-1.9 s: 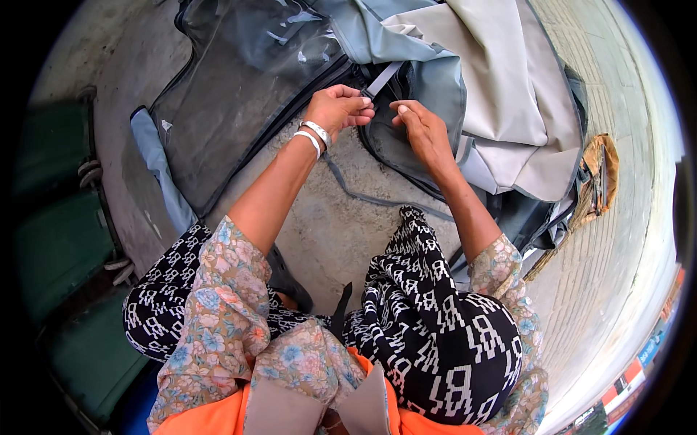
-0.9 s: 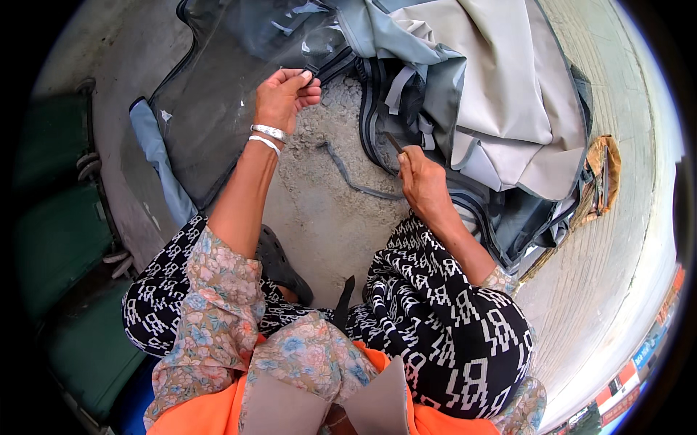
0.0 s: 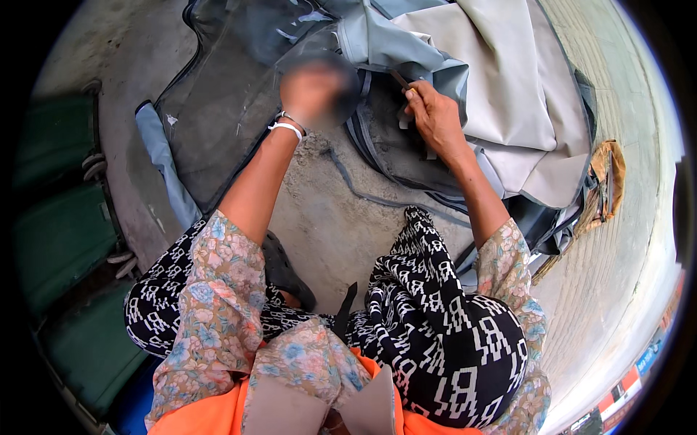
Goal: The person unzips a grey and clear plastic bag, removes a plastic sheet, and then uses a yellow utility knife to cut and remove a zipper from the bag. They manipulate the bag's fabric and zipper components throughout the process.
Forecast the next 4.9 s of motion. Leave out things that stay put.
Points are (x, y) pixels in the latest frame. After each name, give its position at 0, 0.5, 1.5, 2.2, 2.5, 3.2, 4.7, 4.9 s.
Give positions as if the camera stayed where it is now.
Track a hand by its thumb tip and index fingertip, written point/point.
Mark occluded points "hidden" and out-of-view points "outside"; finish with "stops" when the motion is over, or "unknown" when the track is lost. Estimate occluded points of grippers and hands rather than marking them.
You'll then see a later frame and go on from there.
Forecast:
grey and clear plastic zippered bag: (372, 49) (372, 49) (377, 58) (383, 62) (383, 62) (385, 69) stops
yellow utility knife: (407, 87) (451, 115) (394, 132) (437, 142) (440, 144) (405, 178) (386, 187) (385, 191)
black plastic buckle: hidden (398, 123) (377, 134) hidden hidden hidden hidden hidden
black plastic buckle: hidden hidden hidden hidden (416, 159) (390, 172) (375, 187) (368, 191)
left hand: (343, 81)/(336, 80) (407, 124)/(397, 112) (386, 138)/(381, 138) (364, 135)/(360, 131) (425, 165)/(411, 149) (383, 160)/(376, 160) (384, 191)/(372, 198) (375, 177)/(362, 186)
right hand: (413, 92)/(413, 92) (452, 114)/(447, 116) (399, 139)/(403, 137) (437, 148)/(438, 145) (442, 150)/(442, 148) (413, 186)/(415, 183) (390, 191)/(395, 189) (390, 204)/(395, 201)

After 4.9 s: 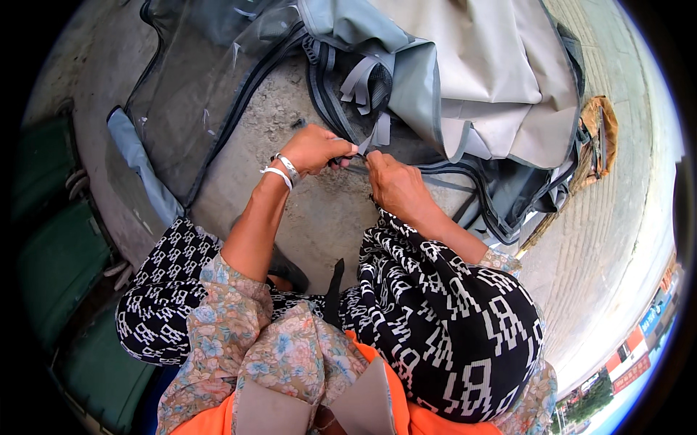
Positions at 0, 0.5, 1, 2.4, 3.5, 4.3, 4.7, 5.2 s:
grey and clear plastic zippered bag: (348, 33) (351, 35) (351, 35) (420, 31) (381, 27) (390, 29) (379, 21) (379, 28)
yellow utility knife: (366, 158) (386, 150) (450, 108) hidden (484, 48) (482, 64) (359, 74) (376, 110)
black plastic buckle: (340, 159) (266, 165) hidden hidden (250, 167) stops
left hand: (353, 143)/(340, 154) (288, 152)/(279, 155) (347, 152)/(350, 128) (328, 73)/(343, 24) (350, 33)/(342, 29) (428, 90)/(412, 80) (371, 104)/(372, 100) (360, 118)/(356, 119)
right hand: (374, 170)/(378, 167) (391, 158)/(397, 156) (452, 114)/(450, 112) (592, 140)/(595, 146) (471, 63)/(481, 69) (462, 74)/(467, 77) (354, 80)/(351, 80) (378, 113)/(388, 117)

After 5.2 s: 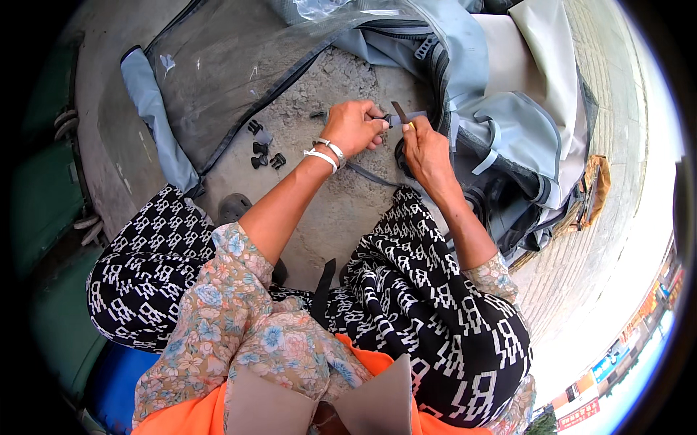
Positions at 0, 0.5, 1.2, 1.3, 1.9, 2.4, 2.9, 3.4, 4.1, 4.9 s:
grey and clear plastic zippered bag: (430, 43) (425, 47) (423, 40) (423, 40) (422, 26) (415, 25) (404, 15) (385, 41) (396, 44) (389, 63)
yellow utility knife: (405, 122) (393, 141) (408, 119) (417, 96) (465, 98) (481, 66) (464, 13) (476, 11) (458, 99) (395, 125)
black plastic buckle: (387, 120) (378, 120) (297, 133) stops
left hand: (387, 125)/(382, 124) (377, 113)/(371, 107) (304, 96)/(309, 92) (334, 65)/(343, 54) (422, 53)/(410, 56) (418, 56)/(413, 56) (421, 45)/(408, 49) (366, 86)/(366, 93) (420, 102)/(407, 87) (327, 138)/(321, 136)
right hand: (408, 126)/(414, 132) (391, 152)/(398, 156) (404, 122)/(405, 128) (415, 97)/(416, 104) (462, 98)/(456, 102) (462, 60)/(471, 64) (443, 9)/(453, 25) (460, 9)/(466, 16) (439, 102)/(441, 109) (384, 121)/(389, 127)

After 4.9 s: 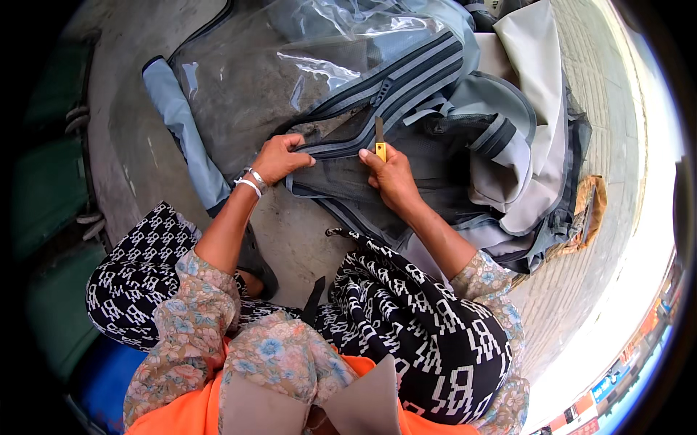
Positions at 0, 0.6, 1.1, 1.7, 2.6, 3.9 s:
grey and clear plastic zippered bag: (376, 87) (373, 84) (360, 69) (355, 77) (341, 94) (287, 120)
yellow utility knife: (380, 149) (449, 91) (458, 84) (479, 62) (512, 35) (425, 32)
left hand: (314, 160)/(309, 158) (381, 121)/(367, 120) (383, 88)/(380, 94) (361, 106)/(349, 115) (193, 231)/(202, 210) (252, 201)/(254, 203)
right hand: (369, 144)/(374, 150) (424, 74)/(438, 87) (438, 67)/(446, 82) (457, 46)/(463, 57) (484, 22)/(493, 31) (397, 42)/(420, 44)

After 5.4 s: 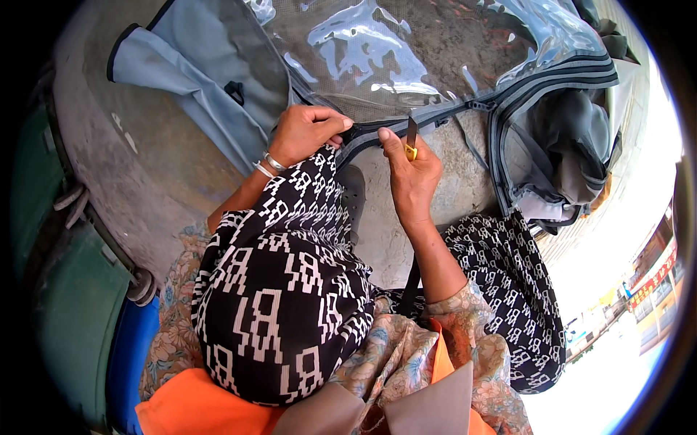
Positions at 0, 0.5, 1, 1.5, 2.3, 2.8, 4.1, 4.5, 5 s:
grey and clear plastic zippered bag: (419, 71) (427, 67) (430, 70) (423, 63) (416, 68) (423, 73) (505, 6) outside (434, 26)
yellow utility knife: (411, 150) (361, 138) (496, 119) (501, 120) (498, 113) (489, 125) hidden hidden outside
left hand: (346, 121)/(347, 123) (340, 127)/(344, 129) (314, 129)/(316, 129) (345, 174)/(351, 160) (342, 157)/(346, 141) (348, 157)/(346, 148) (298, 83)/(247, 53) (292, 76)/(241, 47) (296, 55)/(263, 28)
right hand: (378, 134)/(386, 144) (347, 143)/(362, 133) (481, 114)/(482, 119) (487, 111)/(486, 117) (483, 108)/(486, 113) (474, 113)/(475, 124) unknown

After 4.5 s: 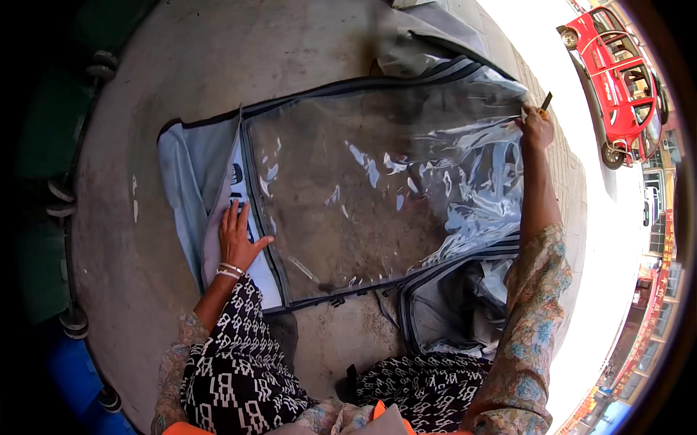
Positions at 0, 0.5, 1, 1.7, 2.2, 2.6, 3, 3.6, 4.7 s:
grey and clear plastic zippered bag: (376, 196) (359, 218) (357, 238) stops
yellow utility knife: (541, 110) (442, 181) (326, 258) (329, 286) (326, 288) (328, 292) (334, 291) stops
left hand: (269, 239)/(249, 203) (276, 226)/(265, 197) (305, 233)/(314, 218) (321, 260)/(331, 230) (319, 264)/(327, 227) unknown
right hand: (525, 108)/(526, 112) (434, 181)/(431, 177) (323, 260)/(329, 266) (330, 286)/(337, 292) (326, 289)/(334, 294) (328, 294)/(336, 297) (335, 292)/(344, 295) stops

